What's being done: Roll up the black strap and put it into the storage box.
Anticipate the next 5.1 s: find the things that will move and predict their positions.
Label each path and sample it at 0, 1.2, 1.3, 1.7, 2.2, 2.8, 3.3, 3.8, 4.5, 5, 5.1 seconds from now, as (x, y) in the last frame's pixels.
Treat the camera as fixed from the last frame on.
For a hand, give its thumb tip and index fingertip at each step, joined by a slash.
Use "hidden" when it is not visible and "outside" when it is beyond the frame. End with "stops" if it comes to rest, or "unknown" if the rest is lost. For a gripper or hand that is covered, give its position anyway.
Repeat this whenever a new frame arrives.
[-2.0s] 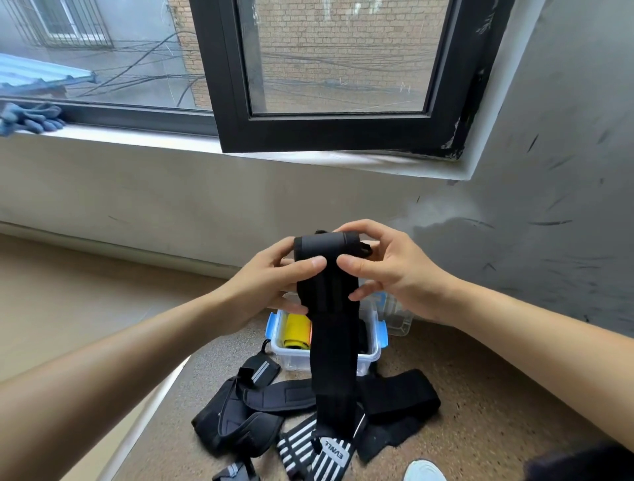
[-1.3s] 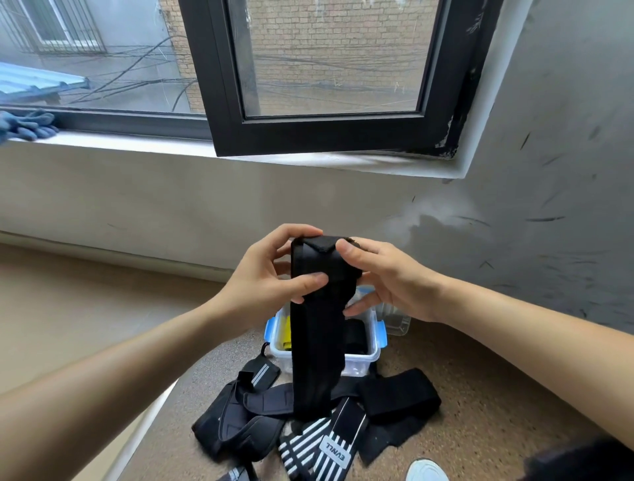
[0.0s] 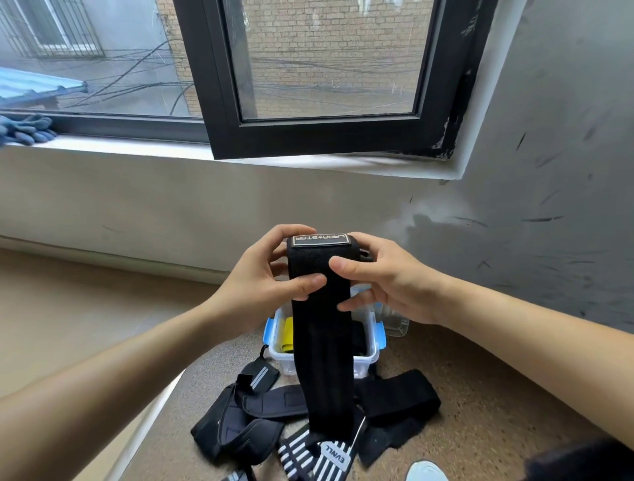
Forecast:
black strap: (323, 317) (330, 304) (328, 304) (315, 304) (329, 294) (317, 299) (327, 295) (316, 287) (319, 282) (323, 278) (321, 274)
left hand: (322, 280)/(317, 237) (325, 279)/(317, 246) (320, 259)/(320, 251) (317, 269)/(314, 244) (325, 292)/(319, 239) (314, 265)/(317, 246) (322, 295)/(312, 233) (317, 264)/(318, 254) (321, 284)/(320, 256) (322, 272)/(313, 264) (322, 280)/(310, 259)
right hand: (333, 264)/(321, 252) (334, 268)/(330, 241) (334, 275)/(329, 241) (327, 271)/(322, 244) (336, 269)/(328, 248) (330, 278)/(323, 242) (337, 260)/(326, 253) (331, 293)/(323, 236) (334, 268)/(323, 263) (337, 300)/(326, 254) (341, 281)/(328, 255)

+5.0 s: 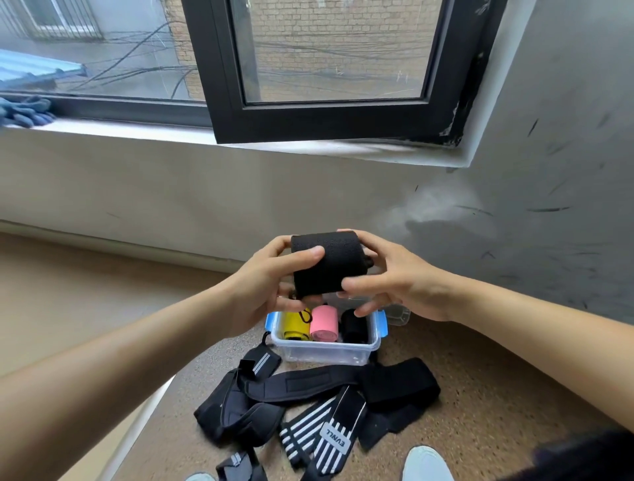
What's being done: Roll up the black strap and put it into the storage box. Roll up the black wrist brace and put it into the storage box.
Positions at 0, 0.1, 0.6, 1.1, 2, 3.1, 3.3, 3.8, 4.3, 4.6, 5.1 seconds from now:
black strap: (329, 263) (327, 259) (321, 303) (310, 300) (298, 334) stops
black wrist brace with grey stripes: (241, 468) (241, 468) (241, 468) (241, 468) (241, 468) (241, 468) (241, 468) (241, 468) (241, 468) (241, 468) outside
black and white striped EVNLL wrap: (328, 431) (328, 431) (328, 431) (328, 431) (328, 431) (328, 431) (328, 431) (349, 448) (359, 428) (361, 425) (392, 423)
black padded support brace: (279, 388) (279, 388) (279, 388) (279, 388) (279, 388) (279, 388) (275, 381) (302, 373) (297, 363) (297, 363) (285, 390)
left hand: (328, 257)/(318, 249) (328, 265)/(315, 244) (324, 325)/(323, 287) (314, 313)/(307, 285) (294, 345)/(276, 325) (268, 408)/(256, 405) (265, 421)/(265, 409) (291, 383)/(291, 370) (338, 427)/(338, 383) (313, 430)/(317, 421) outside/(246, 461)
right hand: (342, 286)/(332, 239) (347, 267)/(334, 241) (336, 323)/(321, 280) (319, 321)/(308, 287) (306, 347)/(291, 324) (315, 371)/(313, 368) (336, 422)/(320, 394) (367, 425)/(366, 418) (362, 407)/(360, 408) (372, 401)/(371, 403) (319, 428)/(305, 410)

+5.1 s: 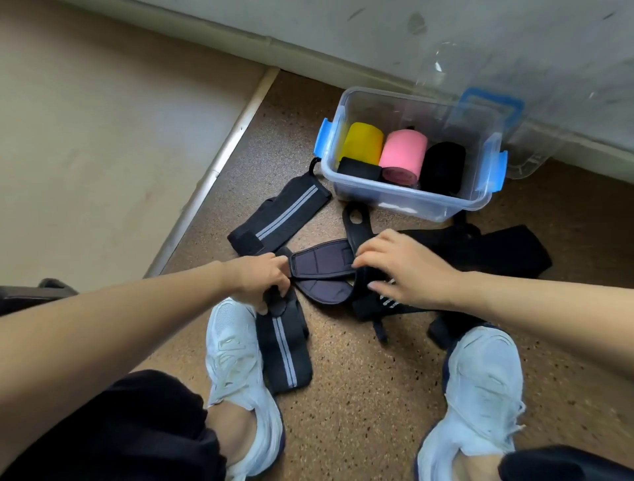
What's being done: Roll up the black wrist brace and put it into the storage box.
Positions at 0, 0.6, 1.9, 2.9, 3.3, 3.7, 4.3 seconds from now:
black wrist brace with grey stripes: (282, 342) (313, 254) (357, 234) hidden hidden hidden hidden
black padded support brace: (335, 266) (362, 247) (364, 288) stops
left hand: (265, 315)/(283, 294) (318, 230)/(313, 227) (259, 247)/(248, 234) unknown
right hand: (370, 288)/(356, 266) (371, 265)/(364, 234) (350, 215)/(351, 224) unknown

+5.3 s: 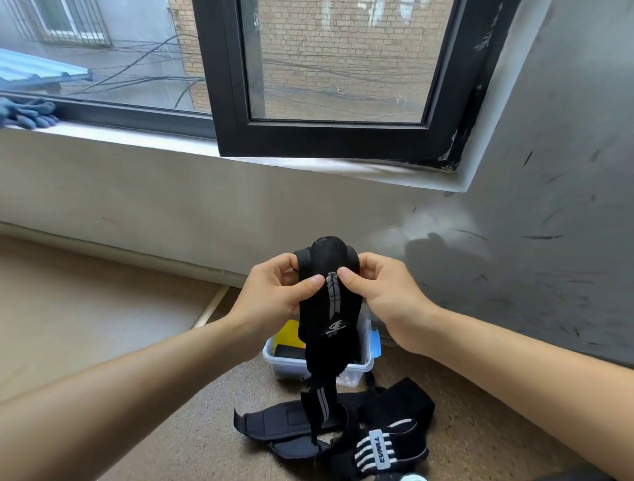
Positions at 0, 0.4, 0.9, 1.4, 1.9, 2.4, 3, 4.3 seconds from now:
black wrist brace with grey stripes: (307, 270) (298, 280) (313, 290) (321, 335) (312, 324) (319, 300) (312, 298) (324, 309)
black wrist brace with grey stripes: (332, 322) (331, 325) (337, 331) (352, 367) (389, 389) (368, 385) (321, 399) (328, 392)
left hand: (320, 280)/(320, 273) (316, 267)/(313, 275) (322, 270)/(320, 285) (307, 320)/(331, 309) (274, 336)/(270, 334) (290, 281)/(291, 283) (307, 258)/(303, 258) (322, 263)/(324, 260)
right hand: (340, 271)/(335, 271) (332, 281)/(324, 272) (335, 268)/(335, 270) (340, 319)/(329, 314) (382, 307)/(379, 307) (366, 313)/(365, 315) (330, 281)/(327, 256) (341, 272)/(333, 268)

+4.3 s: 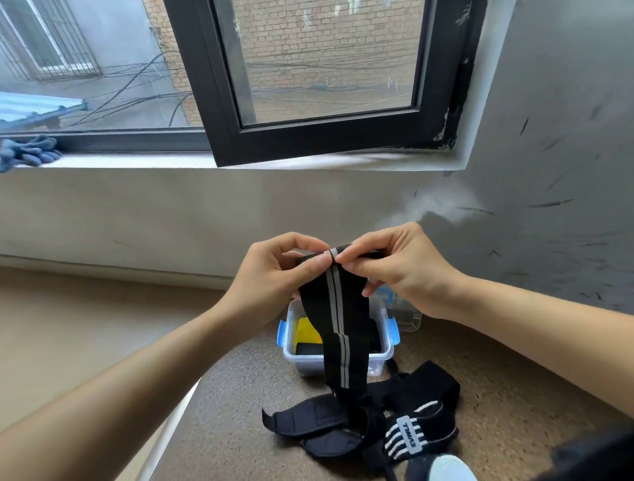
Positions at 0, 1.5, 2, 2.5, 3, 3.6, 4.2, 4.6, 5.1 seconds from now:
black wrist brace with grey stripes: (334, 303) (334, 291) (328, 288) (332, 291) (332, 287) (329, 282) (329, 274) (327, 271) (332, 258)
black wrist brace with grey stripes: (347, 382) (337, 381) (332, 381) (330, 392) (329, 386) (326, 391) (330, 376) (326, 381) (338, 359)
left hand: (326, 258)/(328, 255) (327, 272)/(325, 256) (324, 272)/(324, 256) (326, 266)/(333, 263) (329, 282)/(323, 255) (329, 280)/(324, 260) (325, 272)/(327, 260) (329, 283)/(327, 257) (325, 278)/(325, 254)
right hand: (346, 265)/(338, 261) (347, 267)/(340, 254) (346, 264)/(339, 255) (350, 274)/(344, 259) (347, 272)/(337, 258) (345, 270)/(335, 260) (346, 275)/(338, 252) (346, 267)/(339, 256) (348, 277)/(340, 247)

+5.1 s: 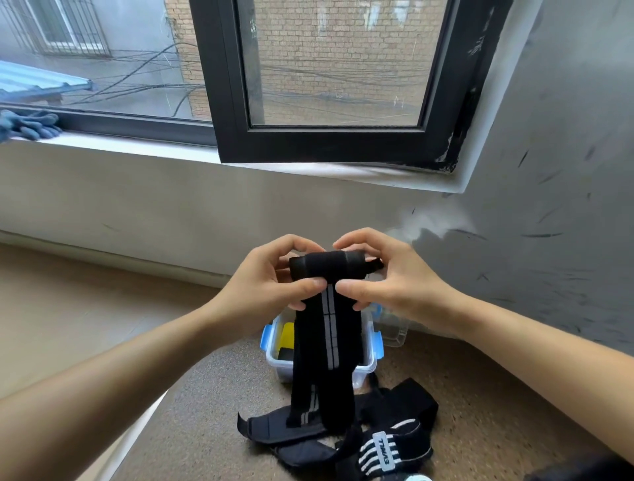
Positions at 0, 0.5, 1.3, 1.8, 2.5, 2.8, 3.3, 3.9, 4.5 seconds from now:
black wrist brace with grey stripes: (329, 266) (324, 265) (325, 260) (332, 258) (337, 255) (333, 263) (330, 257) (329, 258) (327, 261)
black wrist brace with grey stripes: (325, 367) (321, 364) (313, 358) (343, 350) (339, 353) (338, 349) (331, 341) (326, 340) (328, 355)
left hand: (319, 285)/(322, 261) (318, 287)/(320, 254) (323, 271)/(324, 252) (326, 285)/(323, 239) (338, 278)/(330, 244) (333, 274)/(337, 259) (330, 287)/(333, 247) (329, 266)/(328, 254) (326, 287)/(324, 248)
right hand: (343, 286)/(338, 256) (346, 269)/(335, 258) (344, 260)/(331, 250) (353, 259)/(338, 246) (349, 266)/(343, 241) (344, 283)/(343, 256) (350, 257)/(336, 254) (344, 283)/(338, 245) (344, 276)/(330, 260)

